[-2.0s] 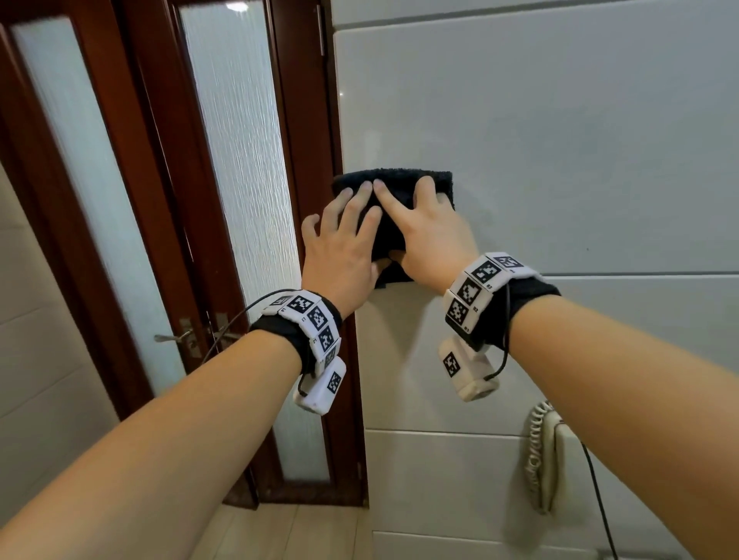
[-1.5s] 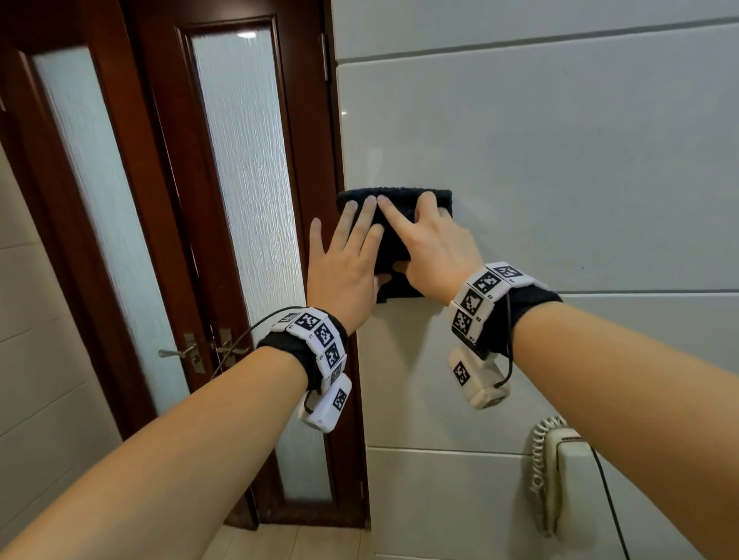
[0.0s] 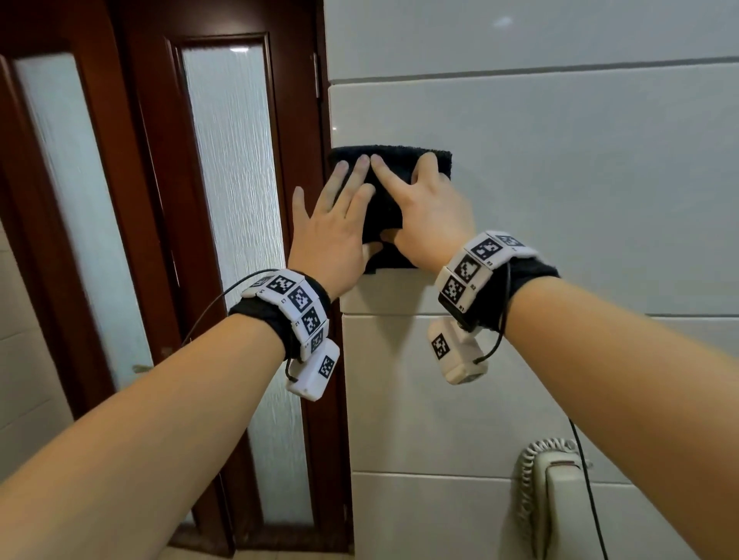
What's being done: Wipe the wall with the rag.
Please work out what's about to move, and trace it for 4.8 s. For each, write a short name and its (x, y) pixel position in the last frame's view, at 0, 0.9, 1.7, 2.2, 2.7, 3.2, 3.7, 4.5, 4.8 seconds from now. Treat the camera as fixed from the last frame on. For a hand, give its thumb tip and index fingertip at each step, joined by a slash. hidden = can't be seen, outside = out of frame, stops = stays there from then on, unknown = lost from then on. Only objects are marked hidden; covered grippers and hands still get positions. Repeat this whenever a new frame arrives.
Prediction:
dark folded rag: (390, 208) (385, 277) (579, 260) (580, 258) (423, 246) (406, 246) (502, 245) outside outside
left hand: (371, 244)/(369, 192) (370, 315)/(366, 265) (561, 296)/(561, 241) (551, 295)/(558, 235) (405, 283)/(400, 224) (392, 285)/(389, 229) (484, 289)/(485, 228) (733, 278)/outside outside
right hand: (395, 228)/(382, 158) (400, 300)/(382, 236) (581, 286)/(585, 215) (571, 284)/(579, 211) (429, 264)/(415, 200) (423, 268)/(409, 203) (514, 272)/(511, 200) outside outside

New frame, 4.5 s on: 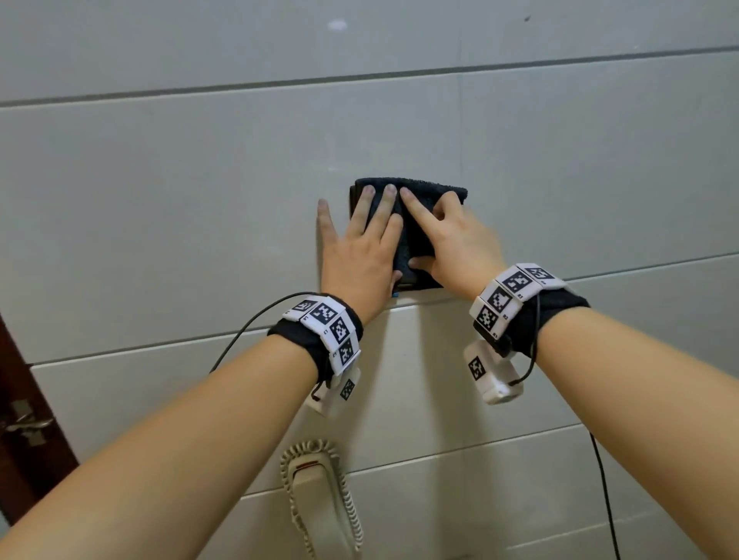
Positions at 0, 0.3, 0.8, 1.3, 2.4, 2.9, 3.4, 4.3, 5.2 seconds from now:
dark folded rag: (406, 234) (434, 236) (383, 206) (346, 193) (385, 176) (401, 146) (427, 241) (435, 335) (396, 344)
left hand: (398, 272)/(391, 217) (422, 271)/(417, 219) (367, 243)/(360, 185) (342, 233)/(325, 171) (373, 215)/(364, 152) (393, 186)/(383, 119) (416, 280)/(410, 227) (415, 376)/(420, 331) (364, 379)/(378, 335)
right hand: (413, 263)/(408, 193) (443, 259)/(436, 193) (372, 212)/(377, 157) (339, 200)/(337, 146) (383, 175)/(382, 118) (400, 155)/(403, 87) (425, 252)/(429, 197) (451, 355)/(435, 302) (404, 359)/(392, 310)

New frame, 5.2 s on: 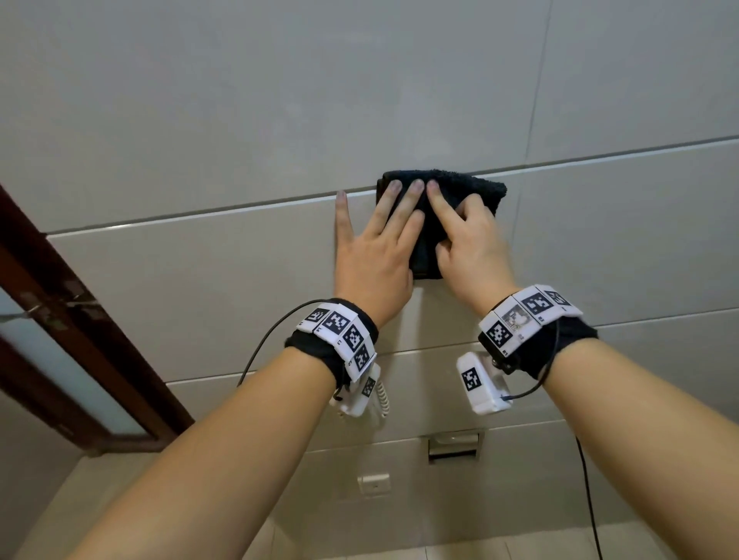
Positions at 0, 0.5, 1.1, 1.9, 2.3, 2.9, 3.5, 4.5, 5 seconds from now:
dark folded rag: (436, 225) (289, 245) (122, 266) (162, 263) (296, 244) (462, 224) (479, 238) (448, 323) (405, 299)
left hand: (398, 263)/(415, 213) (255, 287)/(264, 235) (98, 303)/(100, 259) (149, 299)/(151, 263) (280, 282)/(284, 244) (432, 257)/(447, 215) (444, 248)/(457, 217) (418, 326)/(428, 308) (372, 310)/(382, 285)
right hand: (443, 244)/(434, 185) (302, 259)/(279, 205) (134, 273)/(104, 225) (186, 272)/(146, 219) (324, 260)/(292, 202) (479, 235)/(477, 190) (474, 243)/(492, 202) (444, 330)/(455, 303) (403, 306)/(411, 275)

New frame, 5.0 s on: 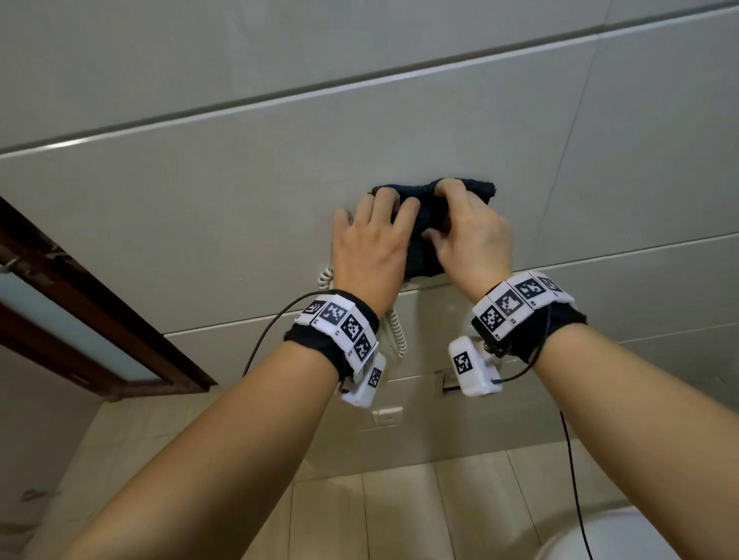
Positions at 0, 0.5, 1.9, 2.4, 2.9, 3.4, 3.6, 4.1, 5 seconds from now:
dark folded rag: (430, 227) (292, 197) (198, 315) (263, 289) (213, 246) (194, 308) (192, 307) (112, 228) (211, 268)
left hand: (391, 242)/(402, 211) (271, 218)/(257, 171) (185, 327)/(172, 308) (248, 301)/(239, 282) (193, 265)/(176, 230) (190, 322)/(168, 297) (186, 320)/(162, 297) (103, 242)/(61, 207) (192, 283)/(177, 258)
right hand: (427, 236)/(436, 197) (313, 189)/(296, 152) (219, 314)/(193, 290) (281, 281)/(269, 261) (225, 236)/(211, 208) (204, 303)/(186, 284) (203, 300)/(193, 283) (116, 211)/(99, 183) (219, 261)/(217, 239)

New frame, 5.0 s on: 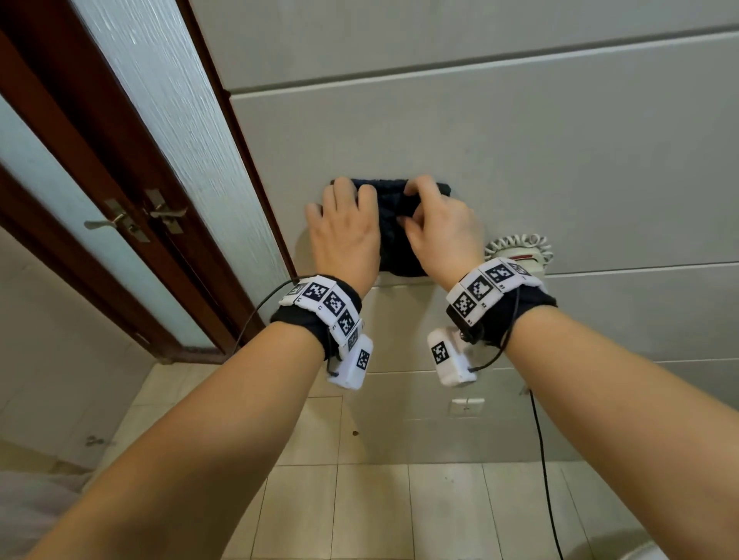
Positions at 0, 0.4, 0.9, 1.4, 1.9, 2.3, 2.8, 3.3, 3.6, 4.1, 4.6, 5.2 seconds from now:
dark folded rag: (391, 226) (471, 134) (444, 186) (415, 219) (333, 200) (311, 155) (334, 260) (355, 284) (405, 276) (385, 235) (403, 150) (631, 110)
left hand: (362, 241)/(362, 214) (425, 159)/(428, 108) (414, 201)/(419, 164) (389, 232)/(388, 203) (315, 213)/(300, 177) (290, 171)/(271, 124) (321, 275)/(307, 245) (343, 300)/(331, 275) (382, 290)/(382, 272) (377, 242)/(360, 217) (390, 161)/(366, 127) (591, 131)/(607, 86)
right hand: (404, 219)/(406, 198) (483, 93)/(495, 76) (460, 167)/(462, 154) (432, 200)/(435, 191) (339, 172)/(344, 164) (317, 129)/(320, 114) (347, 257)/(344, 237) (380, 286)/(369, 266) (431, 280)/(422, 257) (407, 243)/(397, 206) (437, 161)/(419, 100) (681, 118)/(677, 53)

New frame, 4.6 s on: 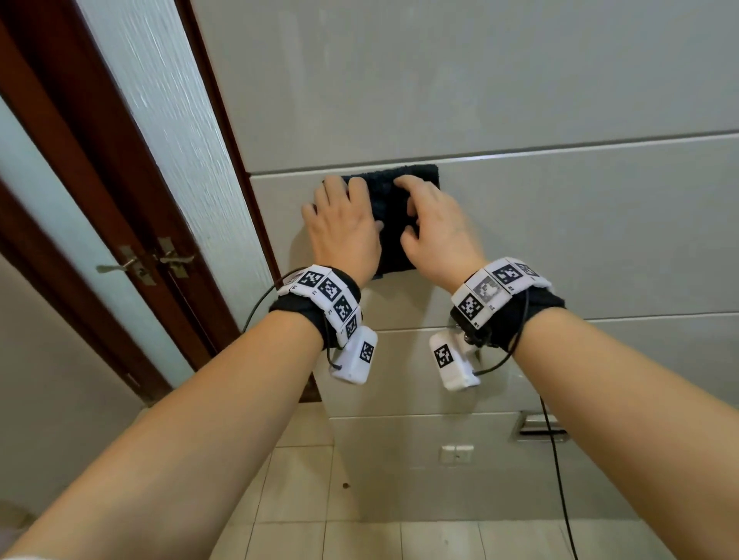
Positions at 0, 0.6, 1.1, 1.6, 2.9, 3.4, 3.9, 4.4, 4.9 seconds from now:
dark folded rag: (388, 219) (565, 194) (645, 196) (669, 237) (600, 266) (622, 160) outside outside outside
left hand: (377, 227)/(358, 201) (538, 208)/(545, 177) (616, 202)/(630, 178) (648, 229)/(653, 219) (569, 265)/(581, 249) (592, 158)/(597, 129) outside outside outside
right hand: (414, 229)/(400, 183) (603, 201)/(594, 155) (688, 206)/(681, 157) (684, 246)/(691, 205) (606, 264)/(617, 245) (639, 144)/(646, 120) outside outside outside

